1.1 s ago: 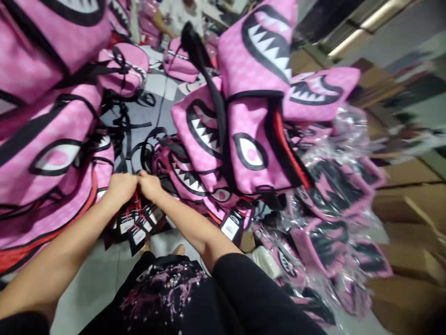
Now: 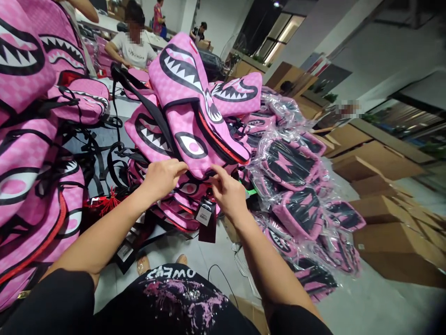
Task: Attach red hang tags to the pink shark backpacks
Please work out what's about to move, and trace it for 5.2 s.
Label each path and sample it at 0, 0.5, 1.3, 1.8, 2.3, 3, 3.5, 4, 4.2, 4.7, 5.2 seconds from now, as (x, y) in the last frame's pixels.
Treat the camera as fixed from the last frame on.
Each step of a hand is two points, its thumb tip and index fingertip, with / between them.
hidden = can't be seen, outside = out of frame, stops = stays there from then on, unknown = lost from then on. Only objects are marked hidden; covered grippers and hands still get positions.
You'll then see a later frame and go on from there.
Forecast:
black and red hang tag with barcode: (206, 220) (207, 220) (210, 207) (206, 227) (206, 224) (213, 226) (224, 209) (230, 210) (232, 210) (238, 211) (246, 216)
left hand: (182, 170)/(186, 169) (189, 175)/(193, 175) (199, 191)/(205, 188) (207, 194)/(213, 194) (211, 191)/(214, 193) (213, 190)/(217, 192) (217, 192)/(218, 192) (214, 192)/(215, 195) (210, 192)/(211, 194) (209, 192)/(213, 195) (215, 198)/(219, 199)

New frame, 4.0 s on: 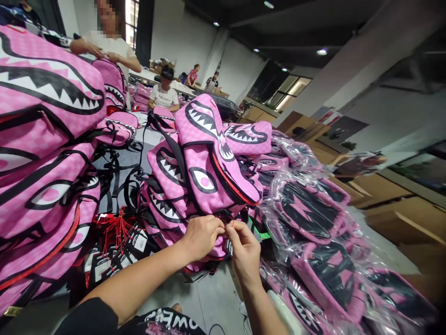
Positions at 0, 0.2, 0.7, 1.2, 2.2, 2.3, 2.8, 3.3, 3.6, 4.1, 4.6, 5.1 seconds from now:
black and red hang tag with barcode: (237, 254) (241, 255) (250, 258) (257, 265) (262, 265) (261, 263) (239, 263) (236, 269) (226, 270) (199, 229) (203, 234) (208, 238)
bunch of hang tags with red strings: (117, 247) (117, 247) (117, 247) (117, 247) (117, 247) (117, 247) (117, 247) (117, 247) (117, 247) (117, 247) (117, 247) (124, 254)
left hand: (221, 229)/(221, 232) (217, 228)/(217, 231) (216, 228)/(219, 232) (222, 236)/(226, 238) (235, 244)/(235, 240) (234, 242)/(235, 240) (236, 240)/(234, 236) (234, 242)/(229, 236) (223, 237)/(225, 231) (212, 232)/(215, 228) (207, 230)/(215, 229) (121, 217)/(119, 212)
right hand: (228, 227)/(227, 230) (228, 228)/(226, 233) (229, 228)/(228, 234) (239, 237)/(236, 240) (256, 243)/(253, 247) (256, 243)/(253, 247) (246, 241)/(244, 241) (234, 247)/(236, 239) (221, 243)/(228, 238) (208, 236)/(219, 237) (205, 234)/(213, 235) (162, 264)/(164, 260)

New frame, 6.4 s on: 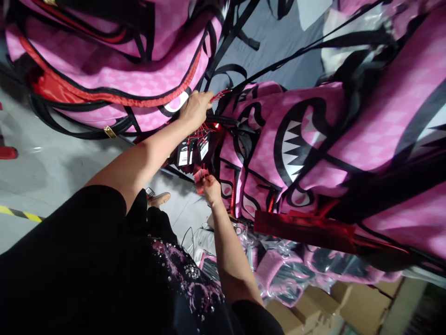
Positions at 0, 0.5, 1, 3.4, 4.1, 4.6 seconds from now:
black and red hang tag with barcode: (201, 180) (206, 179) (203, 202) hidden hidden (205, 194)
bunch of hang tags with red strings: (195, 146) (189, 132) (185, 157) stops
left hand: (208, 105)/(213, 105) (201, 83)/(194, 98) (212, 167)/(207, 161) unknown
right hand: (203, 179)/(204, 183) (214, 186)/(214, 189) (208, 209)/(206, 210) (227, 197)/(236, 195) (240, 205)/(246, 200) (242, 191)/(249, 188)

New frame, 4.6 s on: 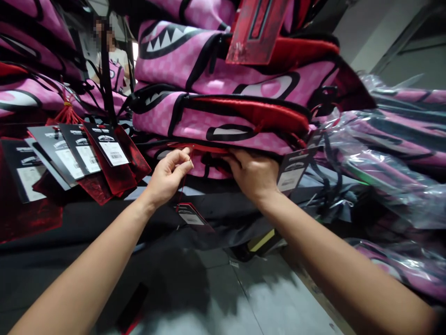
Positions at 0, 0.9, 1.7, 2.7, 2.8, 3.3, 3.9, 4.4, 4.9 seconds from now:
black and red hang tag with barcode: (190, 216) hidden (171, 212) (194, 202) (195, 203) (206, 198) (207, 192) (205, 197) (208, 196)
right hand: (226, 157)/(229, 151) (212, 163)/(209, 158) (212, 161)/(208, 164) (222, 176)/(216, 174) (220, 173)/(215, 172) (223, 175)/(212, 175) (222, 161)/(213, 159) (222, 147)/(214, 151) (218, 156)/(213, 158)

